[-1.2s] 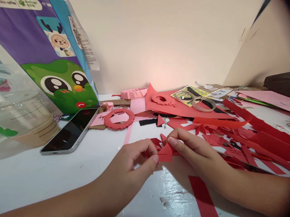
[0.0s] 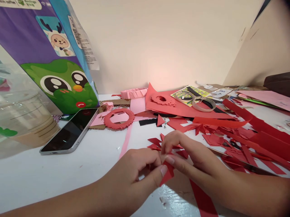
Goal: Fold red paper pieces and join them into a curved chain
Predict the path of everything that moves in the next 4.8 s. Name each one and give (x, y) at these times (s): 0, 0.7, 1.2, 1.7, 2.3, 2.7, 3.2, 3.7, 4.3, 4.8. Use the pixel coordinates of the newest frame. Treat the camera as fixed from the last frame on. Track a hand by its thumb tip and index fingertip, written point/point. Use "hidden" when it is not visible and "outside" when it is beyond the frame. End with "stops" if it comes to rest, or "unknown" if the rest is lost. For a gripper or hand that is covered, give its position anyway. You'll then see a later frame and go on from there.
folded red paper triangle: (168, 171) (156, 139) (159, 141) (158, 140) (159, 142) (159, 142) (160, 150) (156, 150) (157, 154) (159, 161)
left hand: (166, 164)/(156, 183) (157, 143)/(157, 161) (160, 152)/(159, 166) (160, 153)/(163, 167) (161, 156)/(160, 168) (165, 157)/(161, 165) (163, 161)/(166, 170) (158, 149)/(155, 160) (156, 149)/(157, 152) (160, 155)/(161, 159)
right hand: (165, 154)/(166, 160) (169, 152)/(164, 160) (164, 156)/(167, 160) (160, 152)/(168, 159) (162, 151)/(171, 161) (163, 153)/(173, 162) (163, 154)/(165, 171) (162, 156)/(167, 163) (166, 148)/(162, 149) (159, 153)/(160, 155)

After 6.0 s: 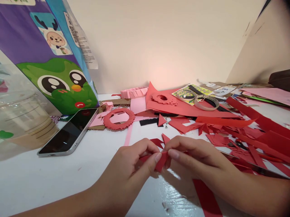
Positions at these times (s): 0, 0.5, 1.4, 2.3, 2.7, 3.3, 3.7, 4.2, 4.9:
folded red paper triangle: (161, 160) (163, 169) (164, 157) (163, 169) (167, 154) (164, 151) (165, 154) (166, 151) (169, 158)
left hand: (162, 153)/(163, 168) (166, 160)/(167, 173) (159, 150)/(160, 161) (166, 159)/(163, 167) (163, 154)/(168, 166) (159, 157)/(166, 158) (163, 156)/(164, 172) (160, 153)/(160, 168) (167, 160)/(169, 176)
right hand: (166, 151)/(164, 165) (166, 157)/(175, 172) (169, 153)/(170, 163) (166, 168)/(168, 171) (168, 153)/(169, 152) (164, 149)/(175, 158) (163, 150)/(173, 163) (166, 146)/(169, 162) (170, 158)/(175, 174)

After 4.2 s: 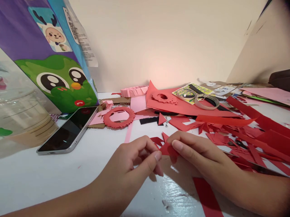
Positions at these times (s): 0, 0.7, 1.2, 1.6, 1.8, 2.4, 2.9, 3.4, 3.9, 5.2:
folded red paper triangle: (167, 149) (170, 156) (169, 159) (169, 169) (169, 167) (166, 158) (166, 164) (164, 163) hidden (160, 167)
red paper strip: (207, 196) (207, 196) (207, 196) (207, 196) (207, 196) (207, 196) (207, 196) (212, 199) (174, 159) (164, 150)
left hand: (161, 151)/(160, 166) (167, 158)/(169, 173) (166, 160)/(173, 176) (163, 167)/(169, 185) (165, 167)/(166, 189) (160, 156)/(163, 155) (163, 165)/(166, 173) (161, 160)/(158, 165) (163, 158)/(158, 165) (151, 152)/(145, 161)
right hand: (166, 144)/(170, 160) (171, 156)/(176, 172) (173, 164)/(189, 179) (170, 166)/(184, 188) (168, 164)/(183, 173) (167, 153)/(183, 169) (185, 180)/(186, 181) (199, 190)/(196, 191) (162, 157)/(175, 158) (167, 173)/(173, 166)

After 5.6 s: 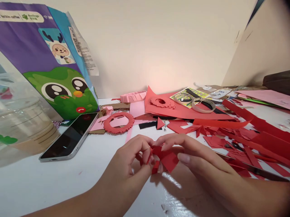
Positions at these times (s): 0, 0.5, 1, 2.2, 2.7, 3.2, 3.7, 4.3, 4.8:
red paper strip: (165, 157) (160, 155) (159, 156) (159, 150) (161, 152) (163, 161) (162, 168) stops
left hand: (152, 159)/(145, 167) (153, 161)/(156, 165) (161, 157)/(158, 162) (159, 155)/(159, 161) (159, 151)/(156, 154) (161, 153)/(161, 156) (163, 155)/(157, 161) (166, 157)/(159, 156) (165, 159)/(161, 157)
right hand: (173, 154)/(165, 156) (165, 160)/(163, 147) (162, 173)/(163, 157) (164, 154)/(168, 152) (163, 150)/(166, 151) (160, 151)/(162, 152) (160, 157)/(164, 158) (159, 158)/(162, 157) (162, 160)/(168, 159)

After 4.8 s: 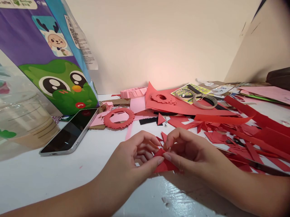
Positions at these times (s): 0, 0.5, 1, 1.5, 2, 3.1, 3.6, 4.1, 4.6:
red paper strip: (164, 162) (165, 162) (165, 164) (166, 171) (163, 161) (165, 173) (171, 182) (171, 175) (170, 170)
left hand: (166, 153)/(162, 151) (167, 155)/(163, 151) (164, 154)/(163, 148) (166, 161)/(168, 151) (160, 151)/(160, 140) (166, 160)/(154, 179) (171, 167)/(169, 181) (166, 161)/(153, 187) (161, 158)/(152, 190)
right hand: (162, 154)/(168, 153) (158, 152)/(167, 153) (158, 155)/(164, 156) (162, 155)/(171, 168) (161, 152)/(168, 171) (162, 160)/(178, 180) (165, 162)/(186, 180) (167, 159)/(178, 179) (165, 155)/(180, 172)

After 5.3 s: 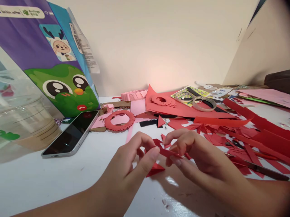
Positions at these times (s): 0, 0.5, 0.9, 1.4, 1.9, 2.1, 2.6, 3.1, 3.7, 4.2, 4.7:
red paper strip: (166, 153) (160, 153) (162, 150) (164, 158) (162, 160) (159, 159) (158, 162) (157, 165) (159, 169) (167, 181) (166, 169)
left hand: (157, 145)/(154, 160) (162, 154)/(162, 168) (163, 151)/(161, 164) (160, 151)/(159, 168) (158, 148)/(161, 166) (156, 145)/(160, 164) (155, 147)/(159, 164) (154, 145)/(155, 166) (159, 153)/(161, 171) (166, 170)/(165, 193) (163, 161)/(163, 177)
right hand: (172, 157)/(180, 163) (168, 163)/(174, 168) (166, 151)/(167, 151) (167, 155)/(164, 147) (170, 154)/(158, 148) (170, 155)/(154, 144) (179, 156)/(155, 147) (175, 159)/(149, 151) (171, 152)/(160, 154) (168, 166)/(175, 189) (169, 160)/(172, 170)

